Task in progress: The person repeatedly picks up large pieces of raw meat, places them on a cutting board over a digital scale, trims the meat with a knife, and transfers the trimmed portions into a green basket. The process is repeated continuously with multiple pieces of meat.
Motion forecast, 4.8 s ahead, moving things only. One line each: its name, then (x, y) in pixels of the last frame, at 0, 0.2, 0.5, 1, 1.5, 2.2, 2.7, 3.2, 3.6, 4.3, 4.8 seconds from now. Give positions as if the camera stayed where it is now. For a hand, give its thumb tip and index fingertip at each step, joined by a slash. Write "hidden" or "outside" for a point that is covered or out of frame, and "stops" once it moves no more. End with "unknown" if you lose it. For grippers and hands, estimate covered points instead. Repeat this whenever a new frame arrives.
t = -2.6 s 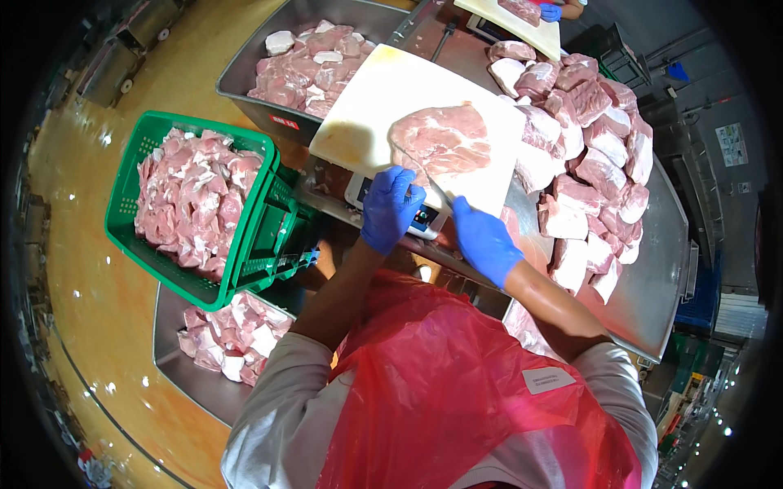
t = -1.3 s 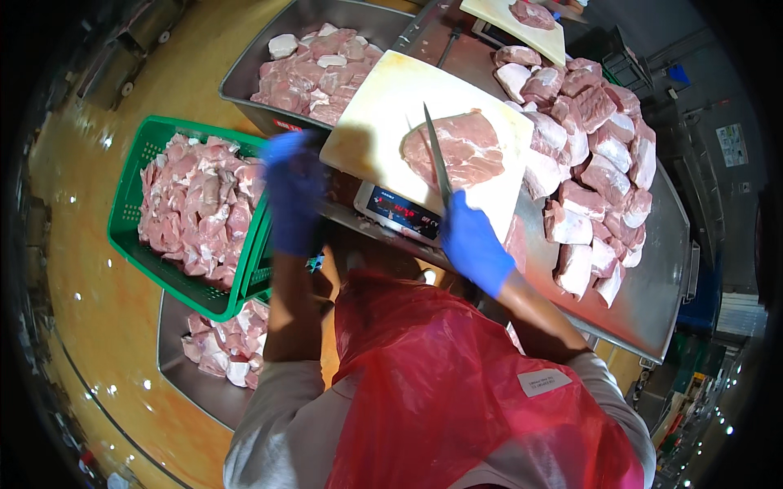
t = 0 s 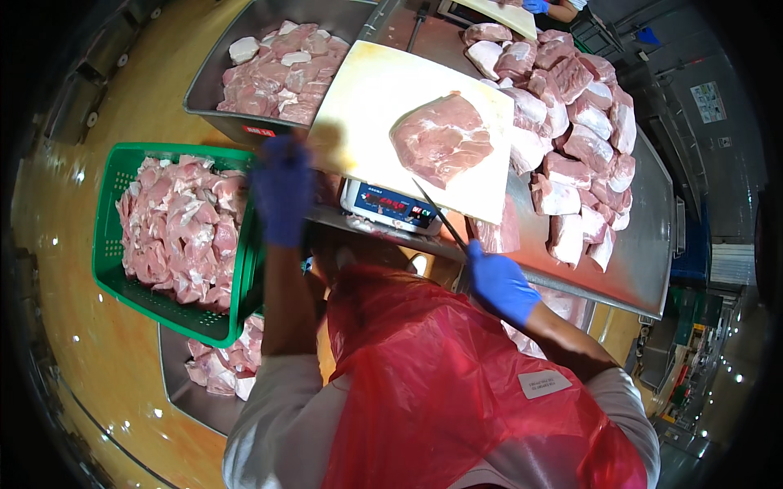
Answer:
knife with black handle: (451, 230) (511, 217) (532, 170) (535, 219) (391, 151) (482, 179) (454, 181) (405, 179) (459, 186) (474, 114) (449, 146)
rounded piece of raw pork: (442, 139) (442, 139) (447, 129) (415, 128) (412, 129) (412, 129) (412, 129) (412, 129) (412, 129) (414, 119) (433, 119)
thin pork trimming: hidden hidden hidden hidden hidden (394, 173) (385, 173) (383, 188) (389, 190) hidden hidden
left hand: (293, 146)/(289, 146) (185, 191)/(167, 182) (456, 139)/(444, 108) (365, 163)/(380, 154) (382, 171)/(377, 160) (398, 173)/(390, 176) (392, 184)/(382, 191) (383, 197)/(378, 194) (378, 202)/(378, 198) (407, 132)/(389, 95) (401, 141)/(391, 141)
right hand: (476, 265)/(476, 252) (513, 254)/(514, 247) (521, 194)/(521, 191) (531, 237)/(531, 236) (412, 184)/(411, 168) (497, 207)/(495, 193) (472, 192)/(463, 177) (443, 212)/(417, 173) (512, 206)/(473, 188) (469, 115)/(475, 85) (459, 172)/(457, 127)

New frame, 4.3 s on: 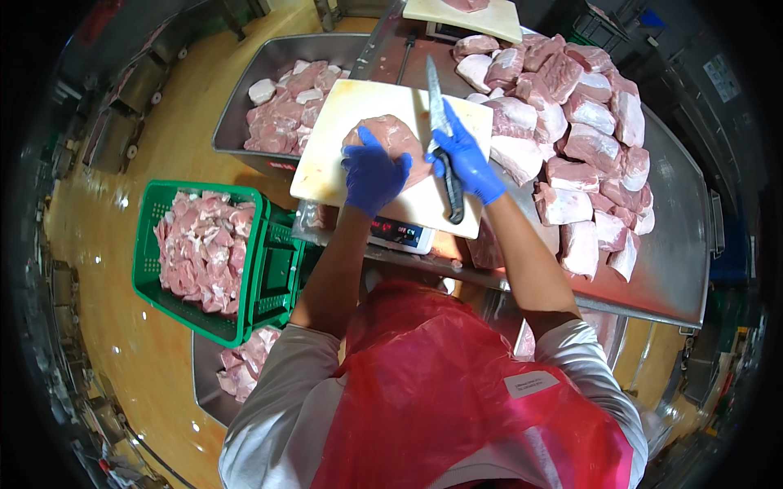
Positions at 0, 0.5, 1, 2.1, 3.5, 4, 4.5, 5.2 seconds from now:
knife with black handle: (440, 134) (414, 170) (414, 187) (500, 197) (425, 188) (385, 170) (376, 168) (517, 222)
thin pork trimming: hidden hidden (388, 178) (247, 239) hidden hidden hidden hidden
small pink pork slice: hidden hidden hidden hidden hidden (371, 161) (358, 172) hidden
left hand: (389, 162)/(367, 130) (377, 171)/(368, 173) (379, 183)/(374, 193) (252, 229)/(243, 229) (370, 154)/(363, 162) (368, 166)/(361, 169) (350, 176)/(344, 176) (176, 241)/(171, 254)
right hand: (432, 136)/(440, 106) (428, 193)/(417, 151) (455, 210)/(415, 184) (538, 228)/(503, 197) (445, 236)/(427, 181) (412, 211)/(391, 166) (408, 216)/(385, 169) (516, 244)/(519, 215)

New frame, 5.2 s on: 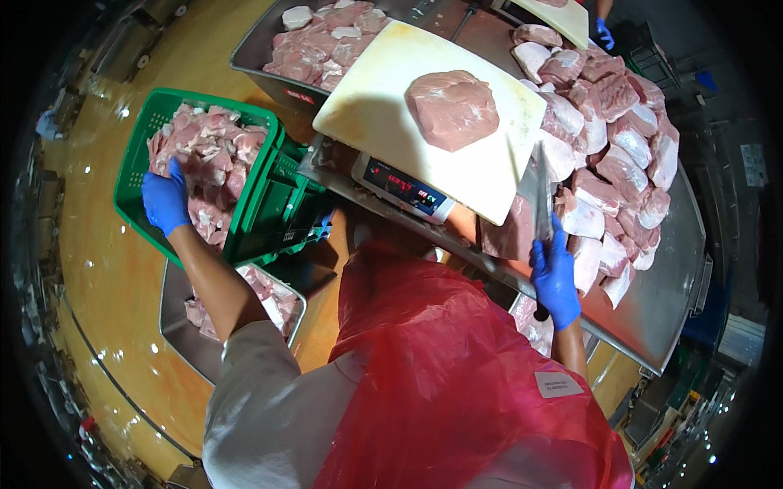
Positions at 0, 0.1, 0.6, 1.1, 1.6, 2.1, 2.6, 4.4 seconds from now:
knife with black handle: (544, 220) (556, 200) (524, 155) (429, 102) (536, 173) (470, 151) (558, 187) (590, 240)
rounded piece of raw pork: (453, 109) (453, 109) (453, 109) (453, 109) (453, 109) (453, 109) (453, 109) outside
small pink pork slice: hidden hidden hidden hidden hidden (448, 151) (360, 142) hidden
left hand: (171, 151)/(162, 165) (165, 130)/(157, 132) (421, 132)/(416, 110) (401, 133)/(403, 123) (448, 162)/(450, 142) (444, 174)/(443, 161) (331, 153)/(326, 149) outside
right hand: (537, 242)/(548, 215) (547, 215)/(549, 211) (525, 178)/(531, 151) (456, 142)/(435, 100) (550, 201)/(537, 170) (509, 177)/(469, 148) (585, 213)/(566, 185) (587, 237)/(579, 233)

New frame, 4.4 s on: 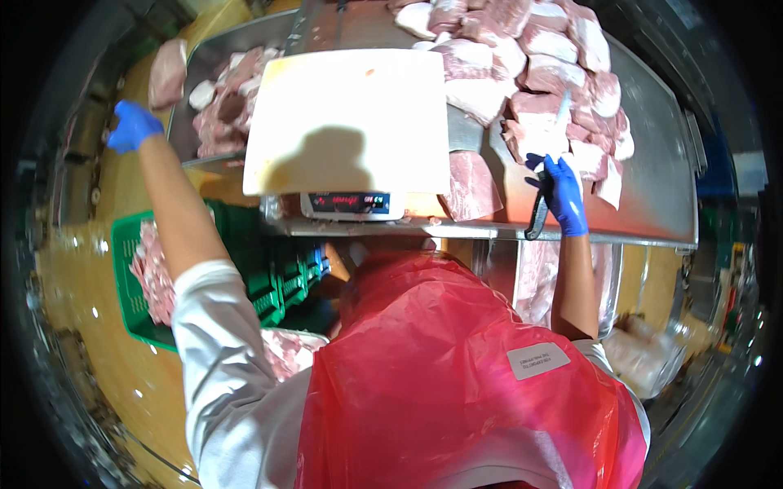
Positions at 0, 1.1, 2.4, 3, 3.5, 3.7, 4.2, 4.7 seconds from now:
knife with black handle: (552, 159) (489, 110) (376, 161) (332, 137) (461, 158) (452, 108) (489, 146) (308, 132)
oblong slab of raw pork: (470, 187) (434, 136) (354, 107) (354, 107) (354, 107) (362, 100) (323, 119) (324, 124)
thin pork trimming: hidden hidden (331, 142) (335, 157) hidden hidden hidden hidden
left hand: (130, 106)/(128, 115) (452, 154)/(424, 126) (331, 154)/(326, 149) (335, 163)/(328, 153) (199, 209)/(180, 214) (396, 100)/(347, 71) (334, 168)/(345, 150) (305, 161)/(301, 159)
right hand: (547, 158)/(538, 158) (488, 117)/(476, 110) (422, 196)/(381, 156) (379, 170)/(339, 136) (478, 197)/(470, 151) (462, 154)/(460, 108) (491, 178)/(496, 135) (349, 163)/(313, 120)

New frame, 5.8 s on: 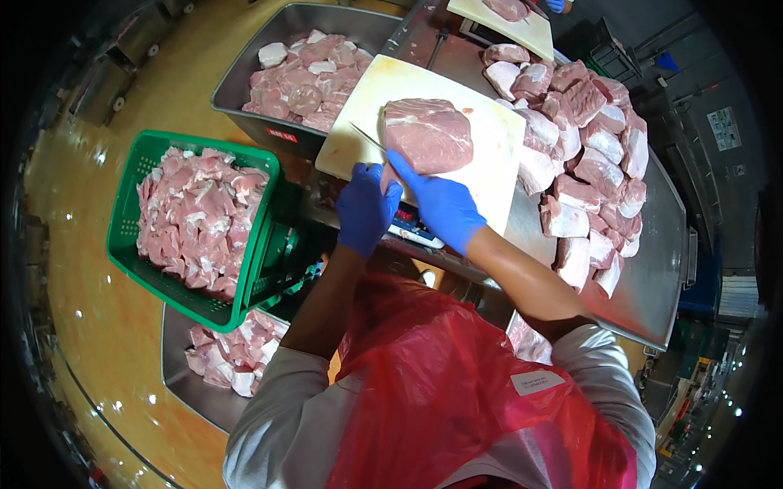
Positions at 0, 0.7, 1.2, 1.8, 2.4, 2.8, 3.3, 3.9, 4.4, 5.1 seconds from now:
knife with black handle: (390, 155) (464, 177) (460, 180) (469, 200) (451, 234) (396, 139) (474, 228) (505, 214) (444, 159) (475, 181)
oblong slab of raw pork: (427, 136) (427, 136) (427, 136) (427, 136) (427, 136) (427, 136) (427, 136) (459, 149) (476, 153) (433, 146)
fat-streaked pork trimming: hidden hidden hidden (431, 176) (392, 164) (393, 177) (318, 167) hidden hidden hidden
left hand: (390, 180)/(383, 179) (360, 122)/(364, 100) (418, 180)/(418, 166) (424, 179)/(420, 170) (378, 170)/(373, 168) (400, 175)/(394, 171) (305, 169)/(307, 162) (459, 153)/(461, 125) (470, 152)/(482, 140) (440, 168)/(430, 162)
right hand: (429, 199)/(399, 155) (460, 209)/(479, 162) (451, 199)/(475, 160) (469, 235)/(476, 191) (483, 280)/(460, 231) (420, 197)/(405, 140) (516, 268)/(484, 232) (542, 234)/(508, 211) (467, 201)/(447, 157) (488, 238)/(481, 182)

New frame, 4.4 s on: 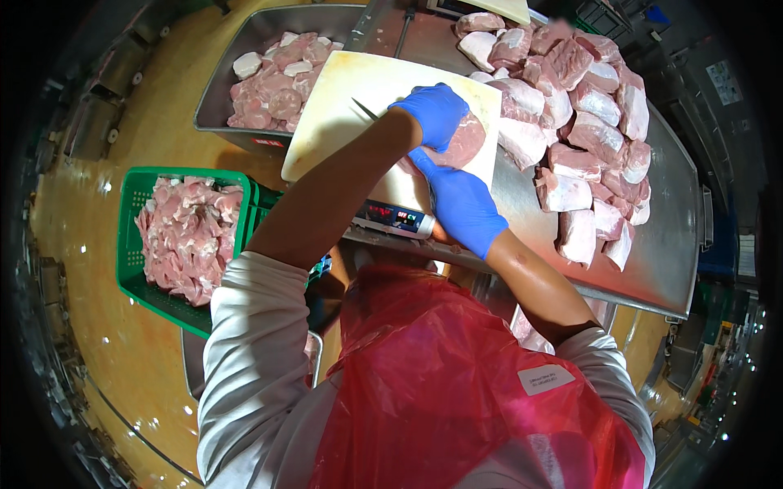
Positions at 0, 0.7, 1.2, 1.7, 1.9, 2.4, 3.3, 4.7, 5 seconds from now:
knife with black handle: (409, 149) (445, 167) (447, 195) (425, 213) (424, 221) (409, 186) (545, 185) (387, 144) (384, 153)
oblong slab of raw pork: (444, 137) (400, 133) stops
small pink pork slice: hidden (397, 156) (391, 163) (359, 169) (361, 177) hidden hidden hidden hidden
left hand: (438, 137)/(451, 121) (409, 159)/(396, 154) (385, 163)/(377, 166) (357, 180)/(348, 180) (360, 188)/(351, 184) (284, 167)/(275, 170) (163, 136)/(159, 126) (376, 162)/(372, 148) (379, 166)/(370, 153)
right hand: (441, 189)/(411, 146) (468, 225)/(450, 168) (486, 239)/(455, 196) (469, 259)/(437, 213) (465, 267)/(430, 221) (446, 219)/(410, 181) (537, 201)/(545, 175) (419, 186)/(395, 137) (425, 201)/(392, 154)

